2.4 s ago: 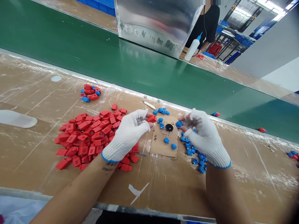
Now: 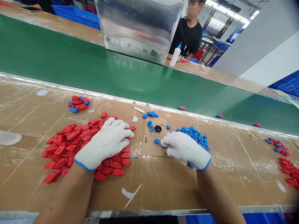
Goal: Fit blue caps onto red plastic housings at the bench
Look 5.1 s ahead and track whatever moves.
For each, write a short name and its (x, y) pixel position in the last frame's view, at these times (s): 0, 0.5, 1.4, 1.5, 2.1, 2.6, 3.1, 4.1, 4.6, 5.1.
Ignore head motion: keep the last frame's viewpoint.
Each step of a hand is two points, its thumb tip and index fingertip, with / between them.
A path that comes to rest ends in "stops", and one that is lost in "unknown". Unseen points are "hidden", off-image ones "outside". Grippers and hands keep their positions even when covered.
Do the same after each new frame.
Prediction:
red plastic housing: hidden (122, 117) (126, 118) (126, 117) (127, 119) (130, 119) (142, 129) (145, 141) (164, 125) (180, 112)
blue plastic cap: (164, 146) (171, 130) (158, 127) (158, 127) (162, 126) (161, 127) (155, 126) (152, 140) (165, 124) (176, 110)
left hand: (127, 138)/(129, 140) (127, 117)/(127, 113) (127, 117)/(122, 116) (127, 115)/(121, 116) (128, 118)/(122, 116) (132, 118)/(126, 117) (144, 130)/(139, 127) (154, 141)/(144, 138) (126, 130)/(132, 123) (126, 131)/(133, 131)
right hand: (170, 149)/(170, 150) (178, 135)/(176, 138) (165, 130)/(161, 130) (165, 129)/(160, 130) (167, 128)/(168, 128) (166, 127)/(165, 127) (154, 129)/(159, 129) (142, 148)/(143, 148) (184, 91)/(184, 98) (186, 100)/(185, 98)

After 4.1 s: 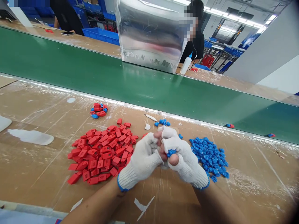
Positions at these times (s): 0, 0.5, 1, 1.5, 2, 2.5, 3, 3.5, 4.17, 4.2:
red plastic housing: (164, 152) (182, 137) (198, 124) stops
blue plastic cap: (171, 152) (184, 136) (195, 122) stops
red plastic housing: hidden hidden hidden (148, 132) (150, 130) (151, 132) (153, 132) (154, 132) stops
blue plastic cap: hidden hidden hidden hidden (188, 130) (176, 135) (170, 137) stops
left hand: (173, 153)/(161, 149) (141, 137)/(146, 131) (140, 139)/(146, 139) (142, 135)/(150, 132) (144, 135)/(151, 131) (145, 136)/(153, 129) stops
right hand: (166, 162)/(162, 160) (198, 101)/(198, 107) (200, 109)/(198, 107) (202, 144)/(198, 144) (191, 132)/(187, 133) (180, 137)/(178, 136) (179, 139)/(173, 142) (176, 138)/(172, 142) (181, 139)/(177, 142) (181, 139)/(177, 142)

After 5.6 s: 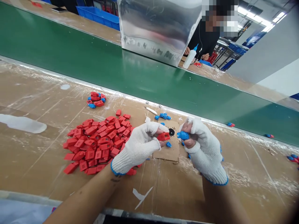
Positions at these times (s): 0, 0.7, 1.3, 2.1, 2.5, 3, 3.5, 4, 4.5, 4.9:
red plastic housing: (163, 137) (162, 139) (170, 149) (195, 129) (207, 120) stops
blue plastic cap: (183, 136) (173, 139) (188, 149) (191, 112) (204, 120) stops
blue plastic cap: hidden hidden hidden hidden hidden hidden (181, 128) (172, 132) (171, 132) (175, 130)
left hand: (167, 142)/(164, 137) (162, 141)/(157, 145) (169, 148)/(163, 156) (130, 130)/(134, 133) (137, 121)/(139, 116) (137, 114)/(136, 111) (139, 117)/(138, 114) stops
right hand: (181, 137)/(182, 135) (170, 140)/(170, 138) (188, 153)/(175, 150) (190, 110)/(191, 109) (212, 124)/(209, 119) (189, 140)/(186, 140) (188, 133)/(189, 134) (177, 135)/(174, 130) (177, 134)/(176, 131) (179, 133)/(179, 128)

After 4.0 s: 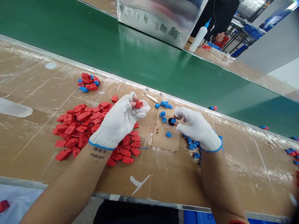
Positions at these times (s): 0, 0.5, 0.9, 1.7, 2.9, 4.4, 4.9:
red plastic housing: (138, 105) (137, 105) (136, 105) (136, 105) (158, 121) (174, 143) (205, 127)
blue plastic cap: (173, 121) (172, 121) (176, 120) (175, 121) (189, 121) (180, 137) (202, 123)
left hand: (137, 103)/(136, 100) (138, 103)/(135, 99) (138, 103)/(135, 100) (138, 102)/(134, 99) (166, 120)/(157, 118) (166, 122)/(172, 129) (130, 116)/(135, 113)
right hand: (179, 124)/(176, 120) (179, 124)/(178, 121) (181, 123)/(181, 117) (181, 124)/(179, 117) (192, 124)/(193, 123) (184, 138)/(176, 134) (210, 91)/(209, 96)

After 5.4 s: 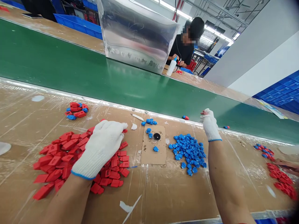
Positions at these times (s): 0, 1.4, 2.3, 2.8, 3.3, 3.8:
red plastic housing: (124, 131) (130, 126) (132, 125) (133, 125) (144, 135) (144, 140)
blue plastic cap: hidden (158, 135) (159, 135) (159, 136) (162, 134) (153, 139)
left hand: (118, 132)/(125, 130) (134, 130)/(128, 126) (134, 131)/(130, 128) (134, 130)/(132, 125) (142, 137)/(135, 136) (139, 134)/(141, 145)
right hand: (199, 114)/(197, 112) (164, 138)/(155, 130) (165, 139)/(159, 133) (165, 139)/(157, 130) (162, 138)/(168, 132) (154, 142)/(159, 138)

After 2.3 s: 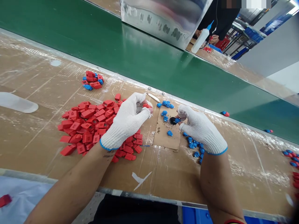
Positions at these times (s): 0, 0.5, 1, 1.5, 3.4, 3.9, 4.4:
red plastic housing: (146, 106) (147, 106) (160, 117) (161, 122) hidden (231, 111) (231, 111)
blue plastic cap: (177, 120) (176, 120) (187, 118) (174, 122) hidden (228, 109) (228, 109)
left hand: (152, 110)/(148, 106) (153, 109)/(150, 102) (164, 117)/(155, 116) (163, 113)/(161, 126) (138, 122)/(142, 119) (138, 117)/(138, 120) (147, 107)/(147, 101)
right hand: (184, 125)/(178, 117) (183, 125)/(175, 114) (189, 122)/(202, 116) (178, 125)/(187, 121) unknown

